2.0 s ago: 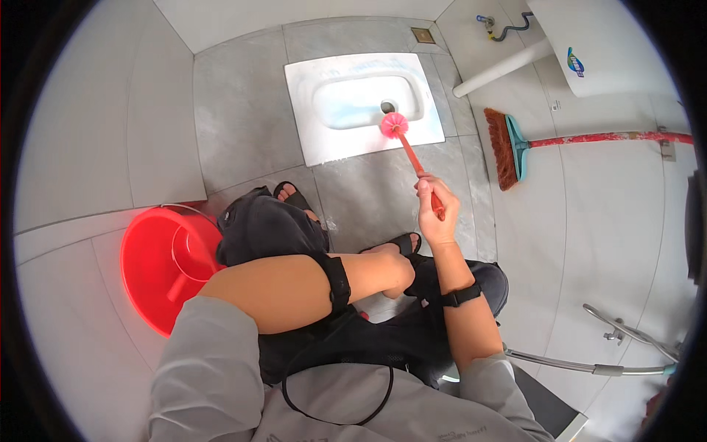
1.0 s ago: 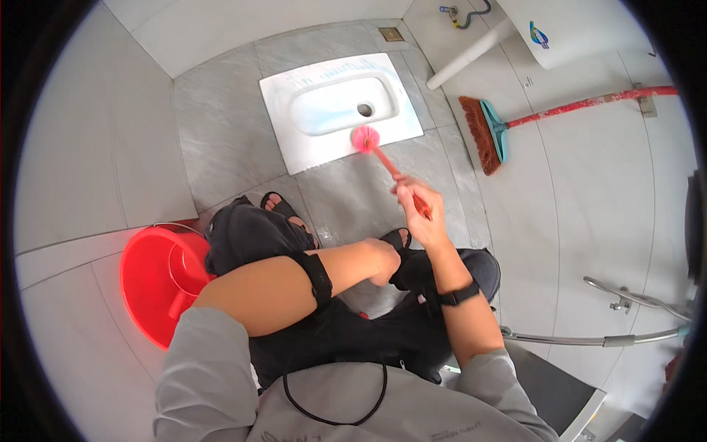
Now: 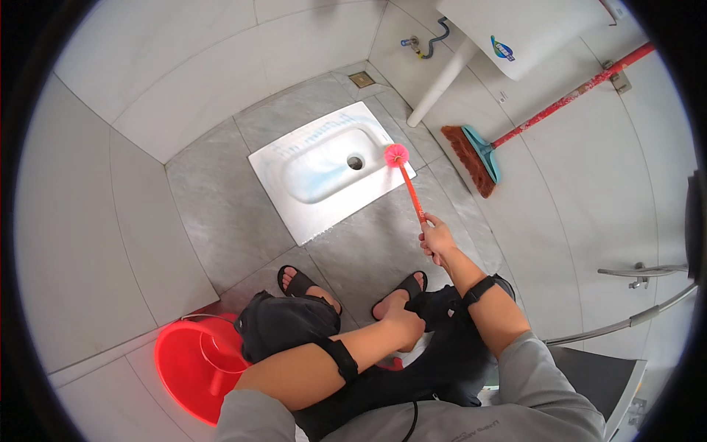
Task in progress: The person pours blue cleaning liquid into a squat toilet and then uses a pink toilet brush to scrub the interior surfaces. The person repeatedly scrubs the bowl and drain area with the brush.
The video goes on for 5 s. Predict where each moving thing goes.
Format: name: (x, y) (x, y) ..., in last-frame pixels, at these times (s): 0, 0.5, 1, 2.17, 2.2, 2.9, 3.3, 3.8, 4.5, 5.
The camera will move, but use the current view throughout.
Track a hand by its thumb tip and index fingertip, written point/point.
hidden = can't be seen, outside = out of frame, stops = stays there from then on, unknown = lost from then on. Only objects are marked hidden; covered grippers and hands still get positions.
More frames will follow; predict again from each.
pink toilet brush with red handle: (412, 192) (418, 178) (408, 143) (376, 132) (375, 133) (317, 194) (304, 190) (289, 187) (363, 145) (341, 153)
left hand: (401, 342)/(404, 337) (409, 338)/(414, 332) (413, 339)/(418, 332) (420, 342)/(424, 333) (420, 343)/(424, 334) stops
right hand: (422, 223)/(421, 213) (447, 205)/(441, 201) (427, 166)/(422, 163) (385, 170)/(382, 161) (387, 169)/(385, 160) (366, 224)/(364, 209) (352, 220)/(346, 205) (346, 205)/(342, 189) (365, 190)/(367, 176) (375, 187)/(373, 172)

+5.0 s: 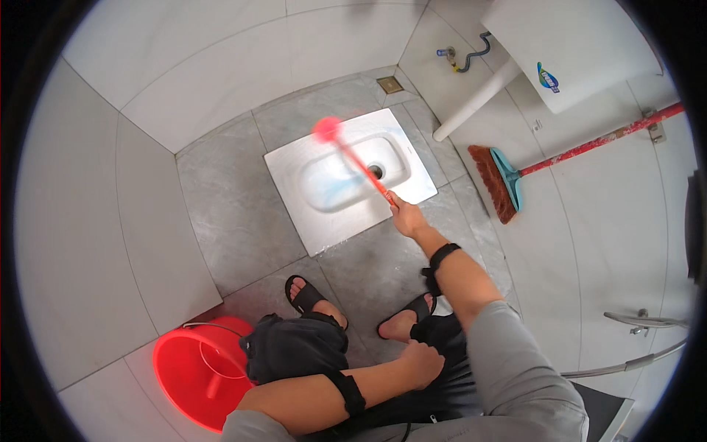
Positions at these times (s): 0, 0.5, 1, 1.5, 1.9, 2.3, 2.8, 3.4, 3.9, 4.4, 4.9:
pink toilet brush with red handle: (360, 165) (338, 199) (391, 161) (388, 156) (301, 187) (326, 224) (352, 258) (318, 209) (296, 190) (362, 275) (333, 242)
left hand: (422, 373)/(425, 364) (419, 371)/(424, 361) (419, 371)/(427, 359) (422, 371)/(426, 364) (425, 370)/(427, 360) (436, 370)/(437, 360) (452, 400)/(459, 386) (431, 394)/(428, 376) (420, 389)/(414, 377) (418, 399)/(422, 382) (416, 402)/(417, 383)
right hand: (393, 205)/(391, 188) (384, 235)/(382, 221) (402, 210)/(404, 197) (387, 202)/(387, 185) (340, 228)/(336, 210) (380, 258)/(371, 237) (406, 294)/(398, 273) (364, 249)/(359, 229) (330, 225)/(329, 211) (413, 313)/(407, 294) (383, 280)/(380, 261)

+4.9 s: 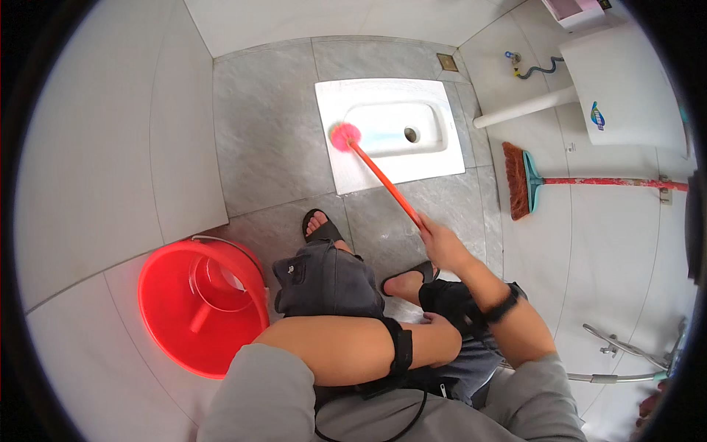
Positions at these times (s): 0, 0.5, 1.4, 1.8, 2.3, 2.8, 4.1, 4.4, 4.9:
pink toilet brush with red handle: (386, 182) (364, 117) (449, 122) (459, 119) (454, 137) (449, 143) (455, 116) (470, 124) (465, 141)
left hand: (421, 363)/(421, 345) (425, 360)/(422, 345) (425, 338)/(430, 329) (432, 338)/(438, 328) (432, 337)/(437, 329) (437, 337)/(443, 330) stops
right hand: (425, 233)/(423, 215) (382, 164)/(384, 148) (439, 155)/(442, 145) (453, 156)/(456, 146) (453, 174)/(458, 164) (443, 188)/(447, 177) (450, 152)/(450, 145) (459, 155)/(462, 149) (479, 189)/(482, 177)

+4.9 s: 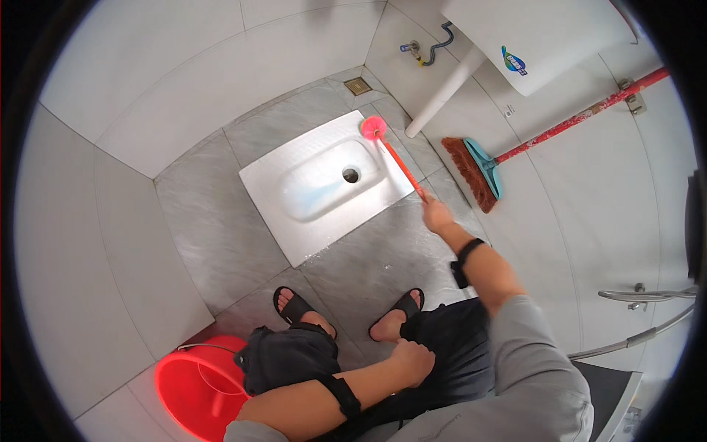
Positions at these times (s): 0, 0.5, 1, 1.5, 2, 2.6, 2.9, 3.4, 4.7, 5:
pink toilet brush with red handle: (399, 162) (399, 155) (400, 179) (404, 174) (382, 189) (388, 162) (374, 176) (378, 181) (366, 188) (363, 201)
left hand: (417, 373)/(425, 362) (420, 366)/(426, 355) (429, 365)/(437, 351) (427, 368)/(434, 356) (426, 368)/(433, 355) (428, 366)/(432, 355) (427, 364)/(429, 355) (427, 363)/(430, 352) (423, 379)/(428, 365) (419, 373)/(419, 361)
right hand: (433, 204)/(432, 189) (443, 181)/(433, 168) (436, 185)/(434, 183) (439, 190)/(434, 185) (415, 190)/(411, 190) (413, 172)/(415, 169) (392, 177)/(395, 174) (397, 204)/(397, 202) (350, 209)/(344, 219) (355, 216)/(351, 227)

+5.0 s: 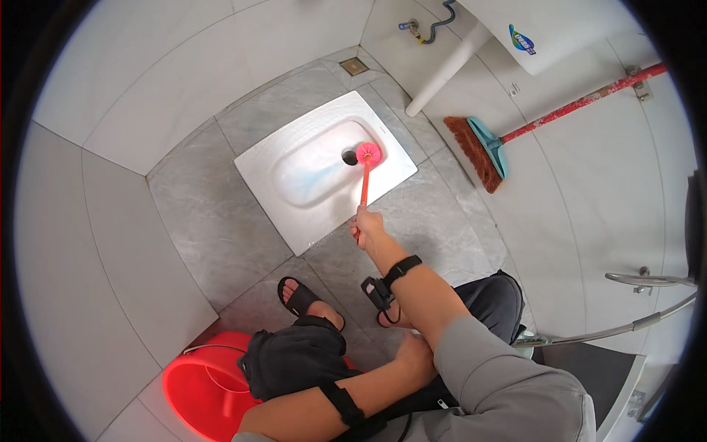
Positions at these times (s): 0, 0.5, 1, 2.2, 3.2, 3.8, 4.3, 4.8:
pink toilet brush with red handle: (366, 185) (320, 213) (346, 205) (357, 176) (385, 178) (377, 158) (404, 165) (428, 167)
left hand: (433, 361)/(432, 348) (437, 367)/(437, 359) (429, 363)/(435, 350) (436, 357)/(440, 345) (440, 356)/(443, 345) (450, 305)/(436, 276) (475, 267)/(467, 270) (495, 270)/(489, 265)
right hand: (358, 200)/(354, 212) (346, 244)/(348, 240) (381, 228)/(381, 223) (393, 208)/(394, 199) (411, 210)/(409, 203) (415, 159)/(430, 160) (440, 168)/(443, 164) (490, 190)/(487, 174)

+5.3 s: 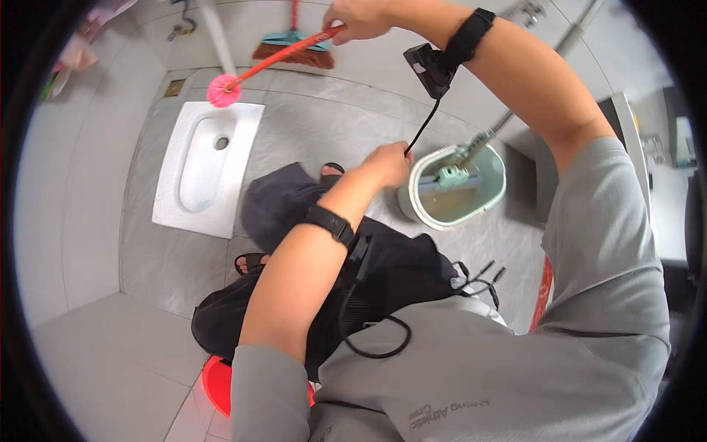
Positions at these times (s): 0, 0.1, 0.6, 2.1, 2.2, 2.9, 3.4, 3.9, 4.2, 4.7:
pink toilet brush with red handle: (278, 56) (291, 58) (321, 17) (153, 73) (191, 97) (225, 157) (241, 122) (228, 142) (235, 118) (200, 171)
left hand: (410, 162)/(409, 161) (423, 175)/(420, 174) (582, 252)/(575, 264) (267, 286)/(242, 261) (290, 277)/(265, 237) (208, 173)/(221, 125) (119, 185)/(158, 107) (379, 247)/(368, 243) (381, 263)/(367, 257) (372, 242)/(360, 236)
right hand: (335, 45)/(336, 36) (343, 53)/(339, 42) (384, 30)/(373, 15) (245, 50)/(241, 47) (251, 94)/(245, 92) (259, 157)/(258, 158) (262, 135)/(261, 132) (254, 143)/(256, 142) (260, 119)/(260, 120) (230, 164)/(230, 163)

